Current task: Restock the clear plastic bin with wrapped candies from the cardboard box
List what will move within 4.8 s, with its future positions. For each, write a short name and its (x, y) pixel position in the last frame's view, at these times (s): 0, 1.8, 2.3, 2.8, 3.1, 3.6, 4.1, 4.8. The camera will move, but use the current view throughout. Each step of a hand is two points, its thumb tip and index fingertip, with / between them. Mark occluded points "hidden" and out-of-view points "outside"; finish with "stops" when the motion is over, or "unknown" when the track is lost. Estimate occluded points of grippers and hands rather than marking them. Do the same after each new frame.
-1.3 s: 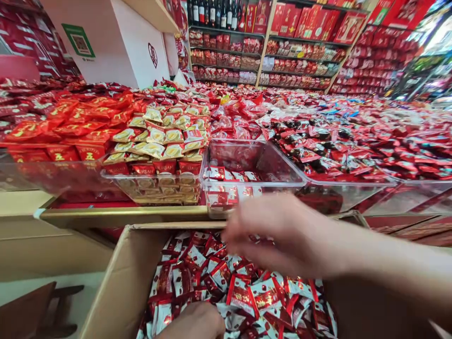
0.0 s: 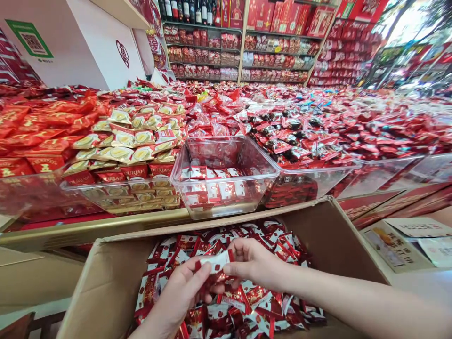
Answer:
red and white wrapped candy: (218, 266) (203, 171) (204, 169) hidden hidden hidden hidden hidden
red and white wrapped candy: hidden hidden hidden hidden (224, 271) (224, 270) (219, 276) (209, 253)
right hand: (222, 272)/(228, 262) (206, 178)/(207, 169) (210, 173)/(206, 170) (207, 233)/(201, 231) (226, 261)/(226, 259) (225, 252)/(231, 257) (227, 253)/(219, 258) (219, 271)/(225, 253)

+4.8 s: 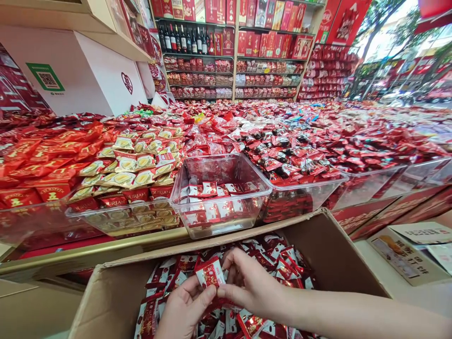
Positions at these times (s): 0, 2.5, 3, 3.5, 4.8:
red and white wrapped candy: (210, 275) (211, 188) hidden hidden hidden
red and white wrapped candy: hidden hidden hidden (226, 302) (216, 290)
right hand: (220, 295)/(226, 274) (214, 195)/(217, 188) (204, 177)/(208, 176) (240, 320)/(238, 308) (237, 286)/(223, 295)

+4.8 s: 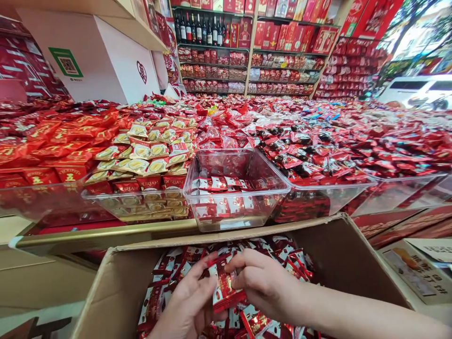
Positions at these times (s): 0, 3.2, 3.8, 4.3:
red and white wrapped candy: hidden hidden (237, 300) (224, 298)
right hand: (247, 284)/(233, 291) (253, 336)/(246, 309) (249, 315)/(238, 291) (239, 289)/(225, 289)

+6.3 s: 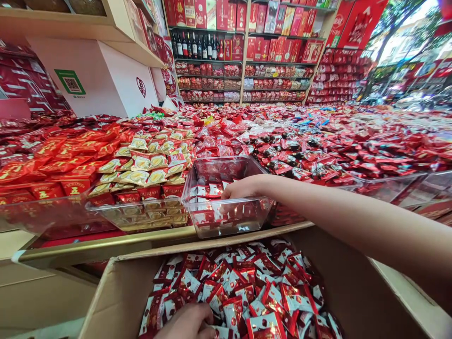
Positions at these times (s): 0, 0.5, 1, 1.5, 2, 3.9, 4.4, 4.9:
left hand: (210, 326)/(215, 328) (208, 315)/(216, 306) (209, 320)/(217, 305) (180, 291)/(184, 290) (186, 313)/(194, 306) (207, 279)/(210, 279) (212, 293)/(214, 300) outside
right hand: (218, 216)/(224, 217) (226, 222)/(229, 222) (228, 223)/(230, 222) (222, 219)/(227, 219) (223, 208)/(224, 206) (234, 221)/(227, 211) (226, 207)/(223, 202) (237, 287)/(230, 277)

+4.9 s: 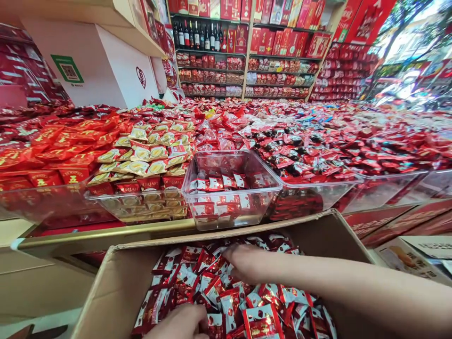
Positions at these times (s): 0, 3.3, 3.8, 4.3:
red and white wrapped candy: hidden hidden (209, 277) (214, 286)
right hand: (234, 281)/(227, 271) (237, 178)/(229, 182) (213, 295)/(210, 284) (220, 301)/(213, 283)

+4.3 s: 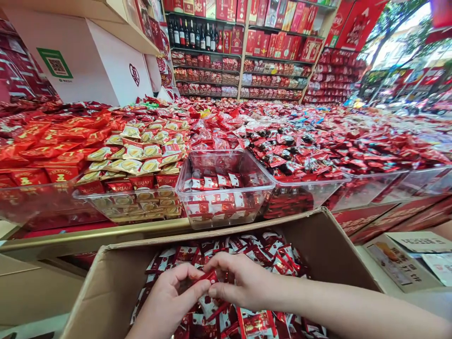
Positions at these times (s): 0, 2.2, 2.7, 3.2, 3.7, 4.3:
red and white wrapped candy: hidden hidden (238, 296) (224, 280) hidden hidden
left hand: (208, 279)/(205, 290) (202, 319)/(208, 314) (218, 302)/(221, 278) (222, 279)/(225, 275) (204, 302)/(207, 306) (223, 298)/(220, 272)
right hand: (214, 299)/(207, 282) (261, 331)/(250, 313) (236, 284)/(238, 278) (231, 263)/(235, 260) (259, 264)/(255, 266) (233, 269)/(234, 270)

